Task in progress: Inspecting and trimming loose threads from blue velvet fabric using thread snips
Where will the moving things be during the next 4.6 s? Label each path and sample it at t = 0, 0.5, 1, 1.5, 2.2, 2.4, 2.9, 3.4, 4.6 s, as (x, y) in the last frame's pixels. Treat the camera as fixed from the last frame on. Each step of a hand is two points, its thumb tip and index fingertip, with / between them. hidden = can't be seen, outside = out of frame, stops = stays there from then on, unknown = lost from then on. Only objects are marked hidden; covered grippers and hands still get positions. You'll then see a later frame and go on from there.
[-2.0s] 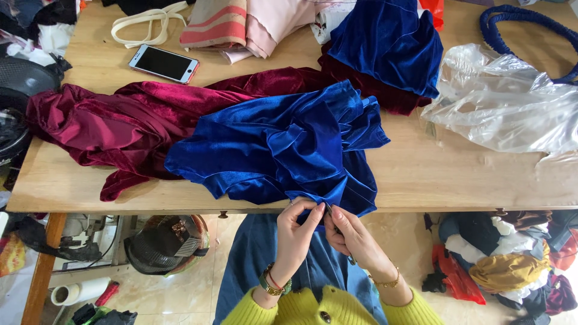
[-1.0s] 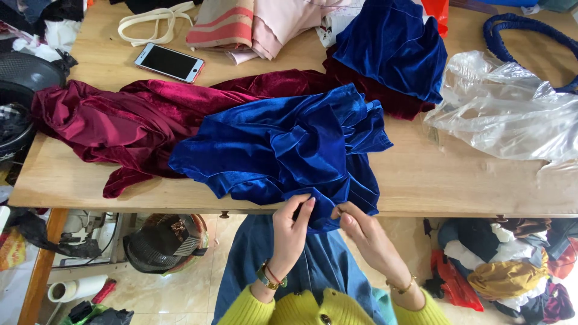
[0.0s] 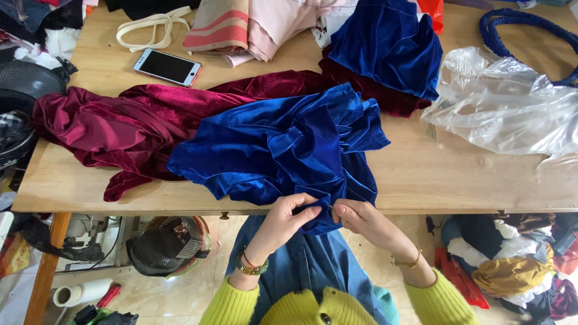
metal thread snips: (340, 211) (338, 211) (338, 212) (337, 214) (352, 209) (352, 203) (333, 227) (344, 203) (345, 209)
left hand: (321, 207)/(325, 208) (323, 204)/(323, 203) (328, 203)/(323, 205) (329, 202)/(325, 206) (324, 198)/(327, 195) (320, 205)/(323, 194) (312, 203)/(311, 198) (304, 213)/(310, 201) (313, 207)/(316, 207)
right hand: (338, 204)/(335, 223) (336, 214)/(341, 216) (339, 207)/(341, 228) (338, 210)/(340, 230) (352, 196)/(339, 210) (335, 203)/(330, 197) (317, 227)/(313, 218) (327, 201)/(325, 209) (320, 213)/(319, 192)

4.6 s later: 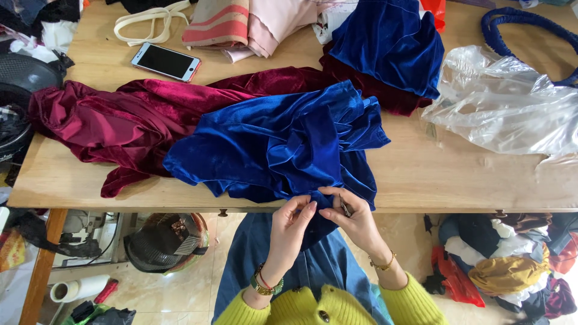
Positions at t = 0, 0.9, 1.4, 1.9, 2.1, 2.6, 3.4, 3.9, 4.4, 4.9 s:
metal thread snips: (346, 208) (343, 206) (340, 207) (341, 205) (347, 214) (325, 229) (327, 225) (331, 228) (330, 224) (328, 223)
left hand: (314, 205)/(317, 205) (307, 206)/(312, 198) (315, 211)/(315, 201) (309, 208)/(313, 198) (302, 201)/(307, 196) (307, 203)/(309, 196) (306, 207)/(311, 195) (308, 209)/(310, 205) (311, 210)/(313, 206) (313, 210)/(309, 212)
right hand: (321, 211)/(320, 190) (318, 210)/(316, 192) (319, 209)/(325, 207) (318, 206)/(324, 204) (352, 205)/(330, 198) (324, 209)/(322, 236) (326, 210)/(324, 234) (328, 213)/(324, 238) (326, 214)/(333, 235) (322, 214)/(335, 229)

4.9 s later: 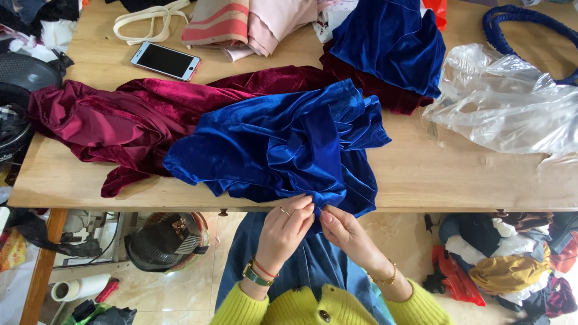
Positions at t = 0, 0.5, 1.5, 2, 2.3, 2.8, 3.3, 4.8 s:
left hand: (313, 210)/(310, 212) (316, 204)/(317, 202) (315, 199)/(317, 199) (317, 200)/(318, 203) (314, 199)/(317, 200) (317, 202)/(318, 202) (311, 198)/(314, 205) (315, 203)/(316, 203)
right hand: (323, 214)/(335, 229) (326, 210)/(333, 226) stops

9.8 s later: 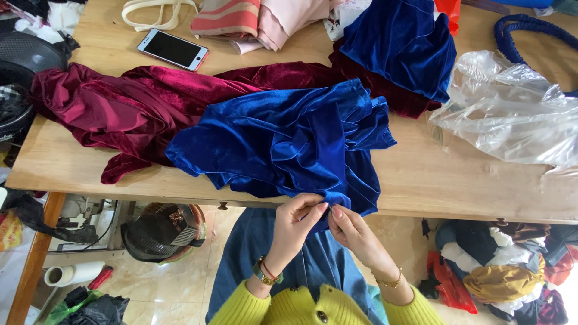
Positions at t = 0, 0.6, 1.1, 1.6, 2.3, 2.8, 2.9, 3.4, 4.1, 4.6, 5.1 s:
metal thread snips: (337, 223) (338, 225) (336, 223) (336, 225) (344, 228) (358, 211) (353, 210) (349, 208) (342, 213) (344, 213) (339, 211)
left hand: (324, 206)/(325, 203) (323, 203)/(326, 206) (322, 203)/(325, 207) (322, 202)/(324, 205) (312, 197)/(318, 204) (318, 201)/(323, 200) (314, 197)/(322, 196) (334, 212)/(332, 206) (323, 204)/(322, 201) (322, 200)/(322, 201) (325, 198)/(324, 203)
right hand: (335, 208)/(343, 230) (336, 207)/(338, 231) (332, 207)/(342, 228) (333, 207)/(336, 230) (343, 218)/(327, 221) (348, 194)/(343, 194) (344, 197)/(339, 197) (338, 196)/(331, 195) (332, 212)/(341, 219) (332, 212)/(341, 222) (334, 205)/(336, 224)

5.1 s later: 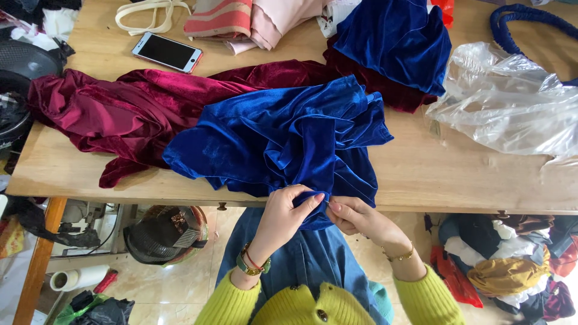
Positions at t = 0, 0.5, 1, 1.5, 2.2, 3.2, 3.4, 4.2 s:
metal thread snips: (336, 209) (335, 209) (336, 208) (336, 209) (336, 208) (342, 200) (343, 198) (387, 147)
left hand: (321, 196)/(320, 201) (323, 195)/(320, 201) (322, 196)/(322, 202) (318, 194)/(320, 199) (321, 197)/(322, 201) (319, 193)/(315, 196) (314, 190)/(311, 200) (309, 199)/(311, 204)
right hand: (331, 202)/(334, 222) (332, 204)/(335, 223) (332, 204)/(337, 222) (331, 206)/(332, 221) (329, 207)/(336, 223) (321, 198)/(323, 196) (322, 193)/(323, 194) (377, 133)/(373, 142)

